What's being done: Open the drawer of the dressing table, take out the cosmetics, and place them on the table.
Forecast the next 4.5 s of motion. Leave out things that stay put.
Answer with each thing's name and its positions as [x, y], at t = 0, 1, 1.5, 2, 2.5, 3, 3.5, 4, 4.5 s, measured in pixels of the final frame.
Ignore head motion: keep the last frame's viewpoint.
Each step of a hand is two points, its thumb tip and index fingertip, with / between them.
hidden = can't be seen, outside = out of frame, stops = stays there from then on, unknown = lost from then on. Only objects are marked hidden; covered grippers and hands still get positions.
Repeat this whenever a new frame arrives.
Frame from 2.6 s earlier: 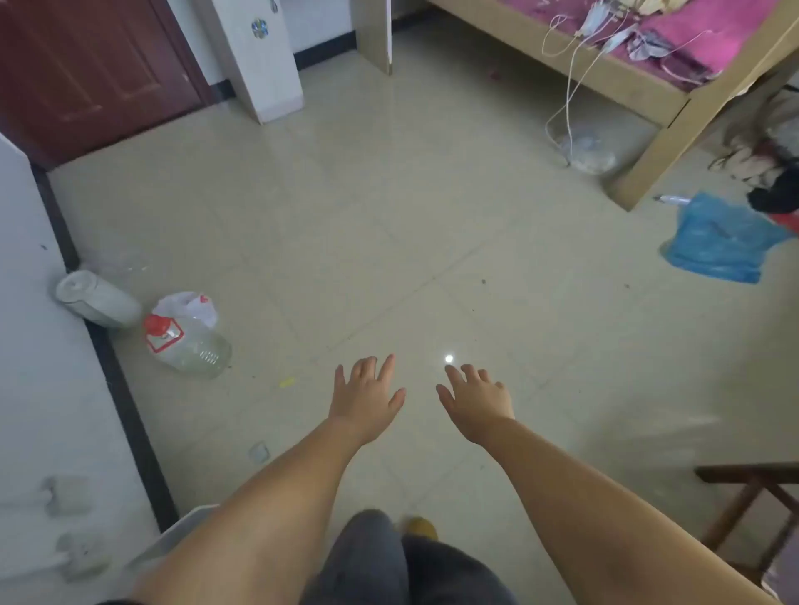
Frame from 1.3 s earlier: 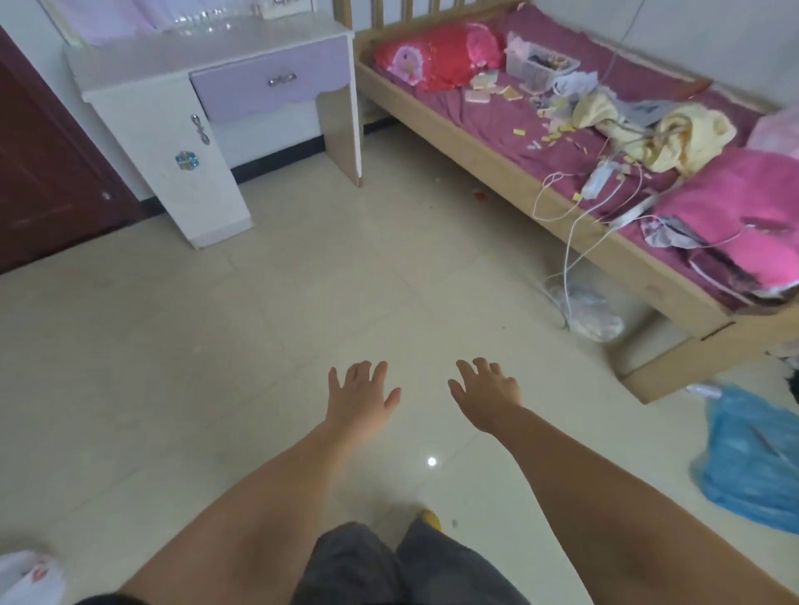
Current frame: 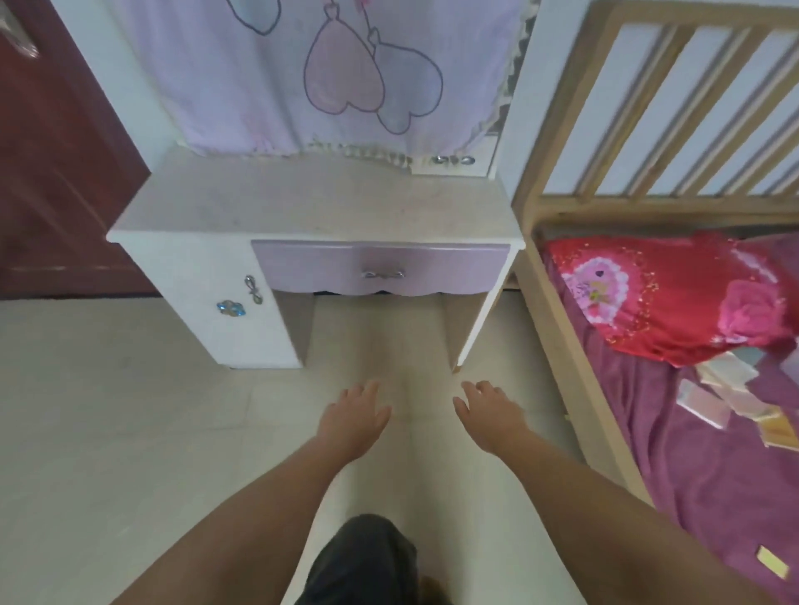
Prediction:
lilac-fronted drawer: [381, 268] [382, 259] [383, 273] [385, 289] [395, 267] stops
beige concealer with black cap: hidden hidden [456, 285] [456, 285] [456, 285] [457, 288] [458, 291] [458, 216] [459, 206]
dusty pink lip gloss: hidden hidden [465, 287] [465, 287] [465, 287] [465, 287] [466, 287] [478, 219] [467, 205]
left hand: [386, 406]/[376, 383] [367, 275]/[374, 281] unknown
right hand: [460, 396]/[465, 390] [403, 278]/[395, 282] [403, 308]/[396, 309] [403, 325]/[396, 332] [481, 273]/[472, 276] [470, 284]/[465, 285] [464, 280]/[462, 278] [478, 202]/[475, 206] [472, 193]/[469, 195]

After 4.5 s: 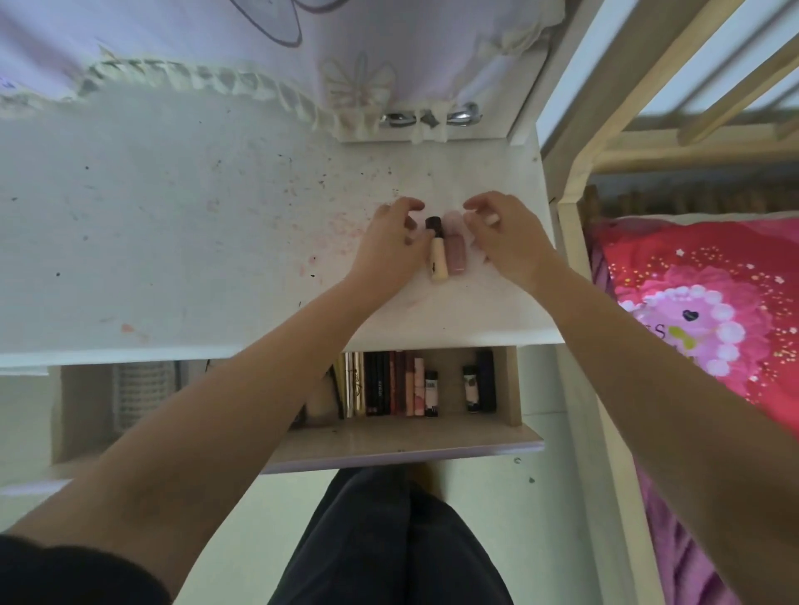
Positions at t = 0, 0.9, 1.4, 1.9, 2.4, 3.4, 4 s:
pale lip balm with black ends: [431, 393] [415, 320] [403, 267] [433, 261] stops
pale lip balm with black ends: [472, 389] [482, 318] [490, 258] stops
pink patterned lip tube: [419, 385] [419, 385] [419, 385] [419, 385] [414, 347] [400, 259] [426, 246]
dark navy lipstick: [487, 380] [487, 380] [487, 380] [487, 380] [491, 335] [498, 242] [517, 241]
left hand: [426, 227]/[424, 210] [438, 393]/[443, 376] [404, 232]/[399, 232] [402, 254]/[404, 251] [415, 399]/[414, 349] [400, 215]/[399, 218] [407, 299]/[415, 300]
right hand: [468, 211]/[462, 207] [451, 391]/[448, 375] [495, 221]/[494, 227] [504, 235]/[495, 241] [479, 375]/[473, 367] [501, 202]/[499, 213] [512, 269]/[497, 271]

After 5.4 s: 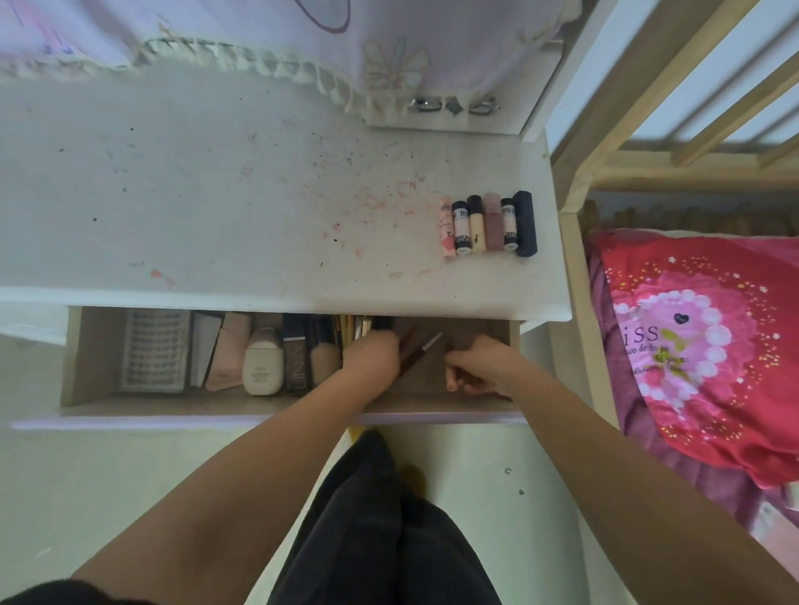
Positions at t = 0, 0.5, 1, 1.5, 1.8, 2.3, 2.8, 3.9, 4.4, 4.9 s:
red lip pencil: hidden [392, 232] [411, 214] stops
slim peach makeup tube: [451, 372] [435, 208] [426, 211] stops
black eyeliner pen: hidden hidden hidden hidden hidden [359, 291] [381, 214] [401, 216] stops
maroon pencil with clear cap: [416, 357] [416, 357] [416, 357] [433, 359] [441, 360] [454, 328] [408, 217] [418, 212] stops
black makeup pencil: hidden hidden hidden hidden hidden [388, 351] [388, 351] [398, 356] [345, 217] [392, 217]
long black eyebrow pencil: hidden hidden hidden hidden hidden [412, 353] [412, 353] [438, 365] [386, 207] [399, 212]
left hand: [392, 350]/[386, 354] [402, 218]/[395, 210] [407, 235]/[405, 241] [381, 344]/[379, 346] [389, 356]/[388, 359] [372, 312]/[358, 322] [386, 194]/[372, 201] [401, 359]/[398, 356] [350, 203]/[346, 205] [383, 206]/[383, 205]
right hand: [445, 359]/[447, 384] [436, 210]/[441, 201] [421, 235]/[420, 234] [413, 355]/[418, 350] [444, 352]/[444, 349] [429, 307]/[418, 278] [400, 188]/[404, 175] [436, 347]/[431, 365] [375, 192]/[381, 200] [397, 194]/[398, 193]

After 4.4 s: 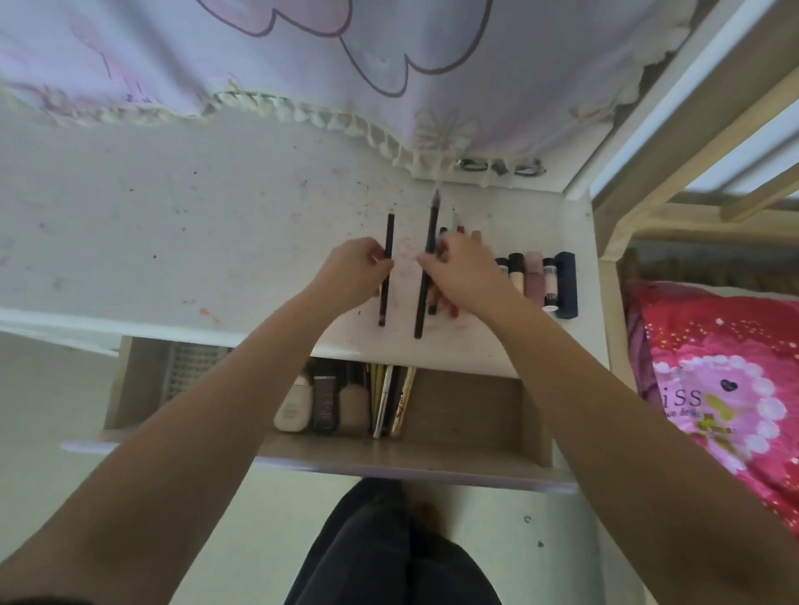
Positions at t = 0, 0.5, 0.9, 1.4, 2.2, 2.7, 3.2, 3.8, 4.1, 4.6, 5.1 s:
black makeup pencil: [386, 268] [431, 269] stops
thin black eyeliner: hidden hidden hidden hidden [397, 389] [401, 255] [415, 262] stops
gold mascara tube: [403, 402] [403, 402] [403, 402] [414, 403] [453, 382] [421, 254] [431, 248] stops
yellow brush with dark tip: hidden hidden hidden hidden hidden hidden hidden hidden hidden [345, 412] [355, 241]
silver makeup pen: [383, 402] [383, 402] [383, 402] [383, 402] [383, 402] [383, 402] [383, 402] [393, 401] [417, 403] [416, 424] [391, 248]
left hand: [392, 257]/[387, 256] [423, 259]/[423, 256] [387, 401]/[393, 397] [385, 390]/[388, 374] [401, 392]/[400, 380] [408, 244]/[387, 258] [379, 322]/[374, 334] [370, 374]/[374, 379] [379, 389]/[383, 394] [349, 411]/[333, 432] [346, 255]/[335, 271]
right hand: [417, 250]/[422, 256] [438, 250]/[439, 247] [429, 408]/[434, 411] [409, 386]/[414, 398] [446, 367]/[450, 369] [415, 237]/[432, 244] [390, 330]/[399, 342] [395, 393]/[396, 396] [412, 396]/[410, 408] [408, 412]/[418, 432] [393, 243]/[403, 254]

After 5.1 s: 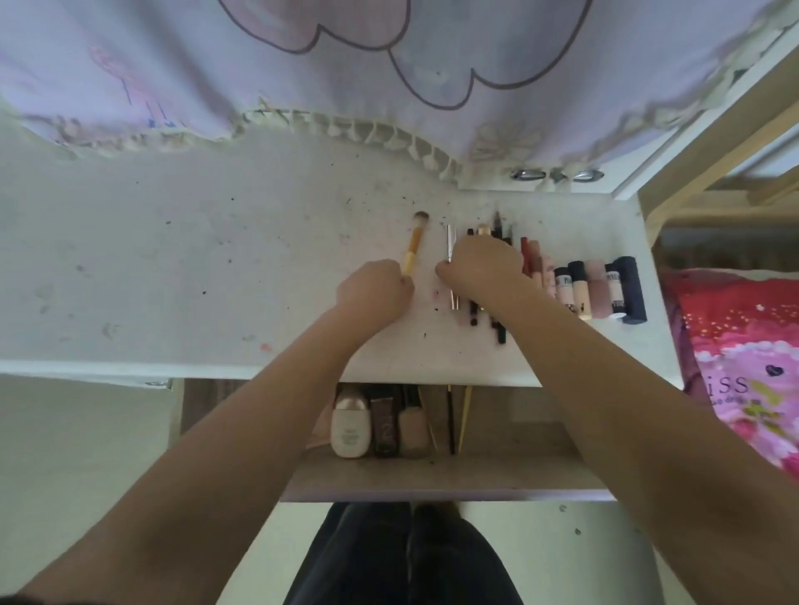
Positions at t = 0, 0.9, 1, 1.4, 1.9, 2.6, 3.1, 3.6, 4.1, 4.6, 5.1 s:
yellow brush with dark tip: [409, 259] [437, 255] stops
small black and gold brush: [451, 419] [455, 433] [455, 434] [457, 441] [392, 274] [430, 274] stops
yellow brush with pale tip: [464, 419] [464, 419] [471, 416] [511, 429] [424, 265] [438, 271] stops
beige foundation bottle with black cap: [413, 424] [413, 424] [413, 424] [413, 424] [413, 424] [413, 424] [414, 430] [415, 438] [386, 165] [429, 156] [429, 156]
very thin wooden stick brush: [428, 420] [428, 420] [428, 420] [428, 420] [428, 420] hidden hidden [484, 458] hidden hidden hidden
left hand: [402, 275]/[391, 292] [447, 388]/[445, 394] [440, 388]/[441, 395] [468, 415]/[458, 427] [390, 253]/[389, 271] [407, 416]/[409, 428] [406, 402]/[392, 375] [430, 453]/[418, 435] [405, 168]/[387, 167] [410, 190]/[393, 169] [348, 415]/[344, 384]
right hand: [451, 260]/[464, 271] [474, 397]/[474, 399] [476, 397]/[476, 400] [496, 405]/[511, 427] [419, 265]/[421, 273] [444, 425]/[458, 441] [438, 392]/[435, 395] [462, 433]/[466, 435] [410, 254]/[406, 227] [399, 340]/[390, 336] [373, 396]/[385, 385]

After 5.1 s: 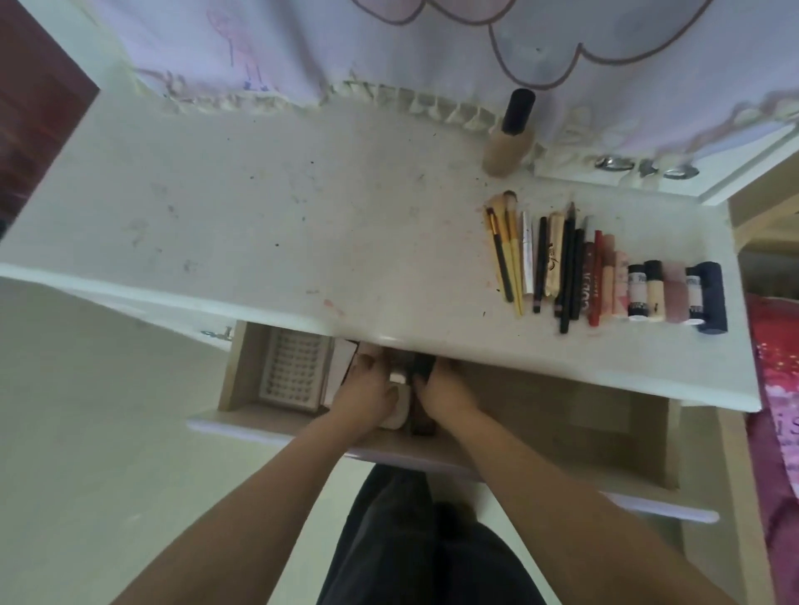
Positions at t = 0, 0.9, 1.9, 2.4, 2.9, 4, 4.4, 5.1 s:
white bottle with silver cap: [396, 399] [367, 399] [437, 108] [435, 116] stops
dark square foundation bottle: [423, 394] [412, 379] [465, 118] stops
peach squeeze tube: [370, 353] [370, 353] [370, 353] [370, 353] [354, 388] [402, 428] [426, 406] [505, 146]
flat rectangular makeup compact: [338, 372] [338, 372] [338, 372] [338, 372] hidden hidden hidden [405, 213]
left hand: [390, 386]/[389, 357] [371, 385]/[362, 362] [449, 99]/[446, 90] [370, 190]/[378, 175] [345, 353]/[348, 349] [346, 377]/[340, 373] [372, 389]/[390, 378] [428, 175]/[425, 179]
right hand: [417, 373]/[429, 365] [413, 390]/[430, 364] [451, 119]/[469, 117] [404, 236]/[400, 220] [351, 356]/[363, 355] [406, 400]/[381, 389] [410, 431]/[397, 386] [490, 165]/[498, 172]

